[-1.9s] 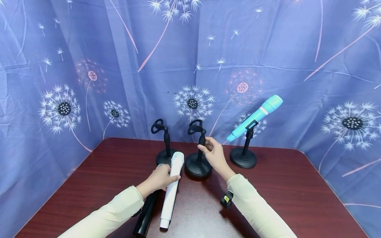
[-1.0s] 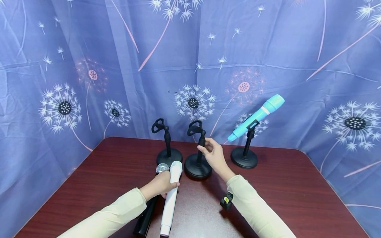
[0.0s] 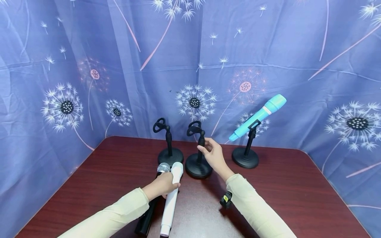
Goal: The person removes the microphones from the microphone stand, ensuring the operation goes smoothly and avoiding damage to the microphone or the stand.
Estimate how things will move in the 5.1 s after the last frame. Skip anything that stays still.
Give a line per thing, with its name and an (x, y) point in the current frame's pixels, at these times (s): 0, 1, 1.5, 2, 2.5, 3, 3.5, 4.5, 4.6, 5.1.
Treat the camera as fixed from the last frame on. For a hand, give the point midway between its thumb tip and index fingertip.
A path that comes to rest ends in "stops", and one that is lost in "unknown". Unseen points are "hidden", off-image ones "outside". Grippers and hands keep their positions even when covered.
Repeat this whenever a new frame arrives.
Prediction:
left hand: (178, 185) (177, 186) (177, 184) (176, 178) (183, 175) (190, 174) (197, 169) (218, 153) (221, 151) (231, 140)
right hand: (200, 143) (198, 138) (197, 139) (198, 139) (202, 148) (215, 153) (231, 153) (257, 143) (255, 142) (252, 141)

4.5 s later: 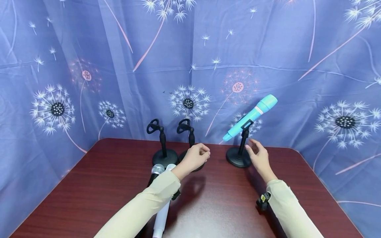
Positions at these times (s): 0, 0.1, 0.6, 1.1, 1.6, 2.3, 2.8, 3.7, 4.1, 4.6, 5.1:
light blue microphone: (251, 118) (251, 118) (251, 118) (251, 118) (251, 118) (240, 118) (237, 121) (227, 123) (221, 125) (219, 125) (218, 126)
black microphone stand with square clip: (242, 146) (242, 146) (242, 146) (242, 146) (240, 147) (231, 150) (229, 155) (220, 160) (215, 163) stops
left hand: (212, 153) (215, 151) (224, 140) (236, 127) (241, 123) (239, 119) (237, 122) (228, 125) (224, 126) (221, 127) (220, 128)
right hand: (250, 143) (249, 142) (245, 141) (246, 137) (244, 139) (233, 141) (230, 145) (220, 148) (215, 151) stops

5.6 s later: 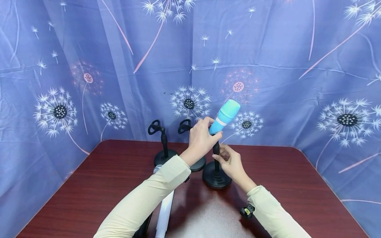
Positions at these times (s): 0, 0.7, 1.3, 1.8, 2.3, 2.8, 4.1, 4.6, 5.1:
light blue microphone: (217, 126) (214, 129) (213, 130) (210, 142) (204, 152) (199, 162) (191, 177) (189, 181) (187, 188)
black microphone stand with square clip: (217, 163) (216, 163) (217, 162) (223, 158) (223, 157) (223, 156) stops
left hand: (221, 127) (220, 126) (219, 126) (216, 135) (209, 145) (204, 154) (195, 166) (192, 171) (191, 178)
right hand: (216, 151) (216, 152) (217, 152) (224, 148) (225, 147) (225, 146) stops

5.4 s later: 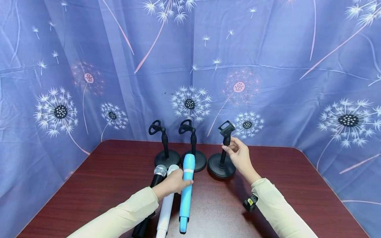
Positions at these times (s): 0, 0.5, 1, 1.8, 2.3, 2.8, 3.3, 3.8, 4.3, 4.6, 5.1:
light blue microphone: (186, 192) (185, 198) (185, 200) (184, 201) stops
left hand: (192, 181) (190, 185) (190, 189) (189, 190) (190, 190) (190, 190) (187, 190) (185, 182) (185, 176) (185, 176) (184, 179)

